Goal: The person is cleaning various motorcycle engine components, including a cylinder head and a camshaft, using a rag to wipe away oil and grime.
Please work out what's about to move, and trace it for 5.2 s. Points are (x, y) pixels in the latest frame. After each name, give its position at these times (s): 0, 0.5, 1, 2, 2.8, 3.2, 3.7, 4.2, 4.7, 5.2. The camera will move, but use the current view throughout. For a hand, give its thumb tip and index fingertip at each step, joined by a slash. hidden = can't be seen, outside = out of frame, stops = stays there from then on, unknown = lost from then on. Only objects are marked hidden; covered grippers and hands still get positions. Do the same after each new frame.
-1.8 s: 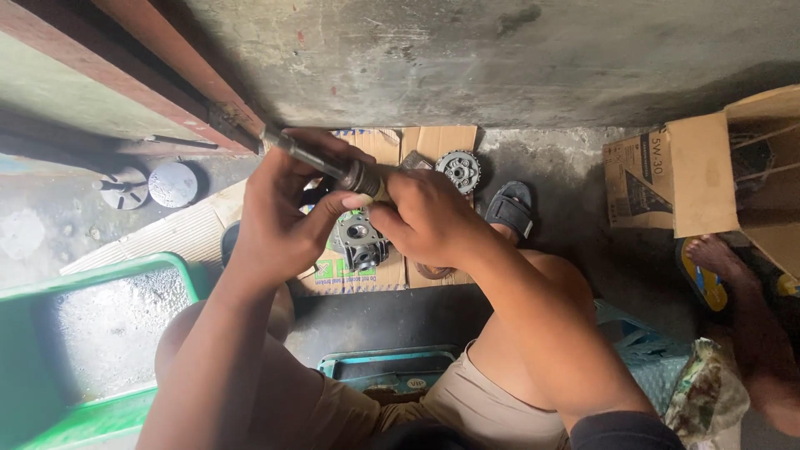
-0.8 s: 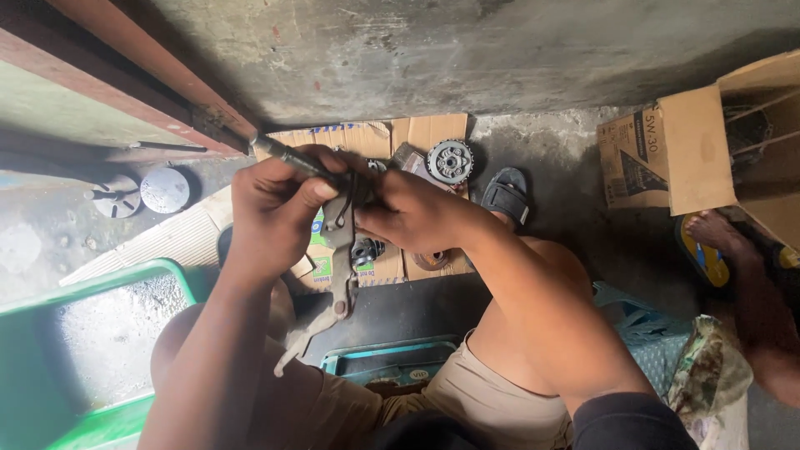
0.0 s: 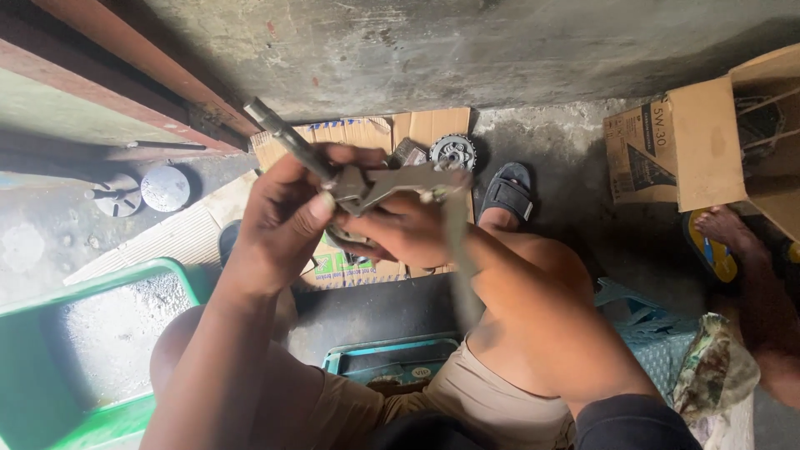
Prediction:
metal gear shift shaft with lever arm: (346, 185) (346, 168) (349, 181) (336, 163) (330, 162) (308, 154) (299, 149) (324, 159) (328, 170) (318, 159)
small oil-stained beige rag: hidden hidden (380, 185) hidden (374, 170) (394, 166) (405, 159) stops
left hand: (334, 195)/(353, 147) (356, 184)/(338, 141) (353, 202)/(327, 107) (361, 177)/(342, 168) (316, 144)/(318, 147) (286, 129)/(297, 142) (274, 123)/(286, 135) (303, 132)/(317, 146) (357, 163)/(353, 156) (300, 144)/(306, 143)
right hand: (335, 218)/(346, 236) (350, 190)/(367, 197) (334, 211)/(369, 235) (363, 183)/(378, 185) (377, 181)/(395, 179) (403, 176)/(417, 177) (414, 172)/(431, 173) (403, 175)/(422, 175) (358, 181)/(374, 185) (409, 172)/(423, 171)

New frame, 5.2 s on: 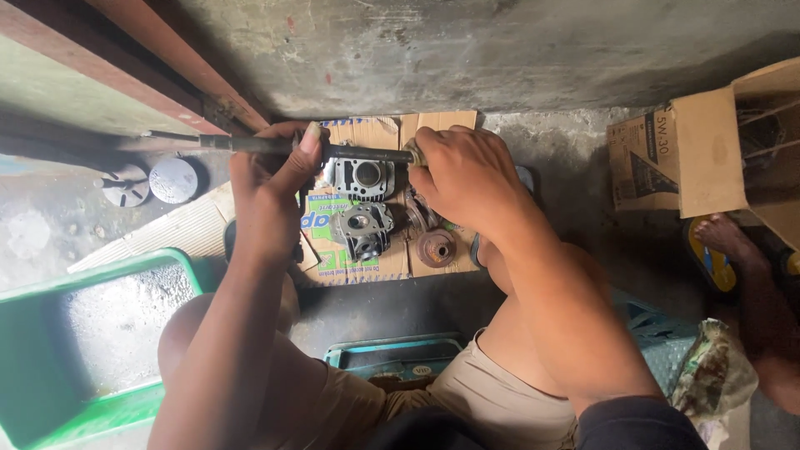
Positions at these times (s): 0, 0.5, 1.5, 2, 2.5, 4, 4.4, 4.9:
metal gear shift shaft with lever arm: (335, 150) (348, 176) (334, 158) (339, 164) (330, 141) (315, 128) (344, 124) (381, 143)
small oil-stained beige rag: (415, 154) hidden hidden hidden (402, 139) (448, 123) (455, 92) (438, 127)
left hand: (320, 133)/(324, 134) (381, 163)/(374, 158) (365, 145)/(369, 149) (370, 149)/(372, 150) (305, 122)/(317, 130) (264, 102)/(294, 114) (289, 107)/(326, 132) (369, 151)/(361, 145)
right hand: (421, 167)/(435, 166) (374, 177)/(383, 175) (373, 168)/(381, 168) (384, 176)/(383, 178) (405, 151)/(413, 144) (452, 107)/(442, 150) (474, 77)/(445, 103) (439, 126)/(434, 124)

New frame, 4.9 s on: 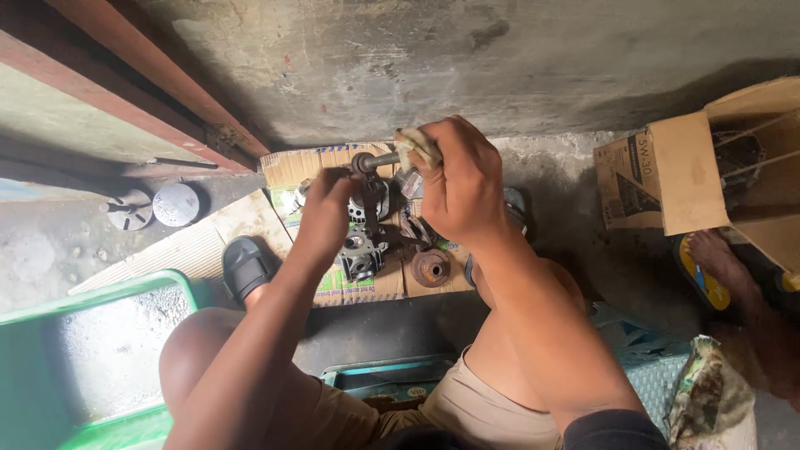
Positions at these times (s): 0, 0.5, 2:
metal gear shift shaft with lever arm: (368, 164) (370, 254) (356, 244)
small oil-stained beige rag: (416, 149) (375, 182) (373, 210)
left hand: (358, 172)/(352, 166) (358, 176)/(391, 205) (350, 190)/(335, 226)
right hand: (416, 148)/(414, 146) (389, 174)/(369, 179) (381, 199)/(373, 209)

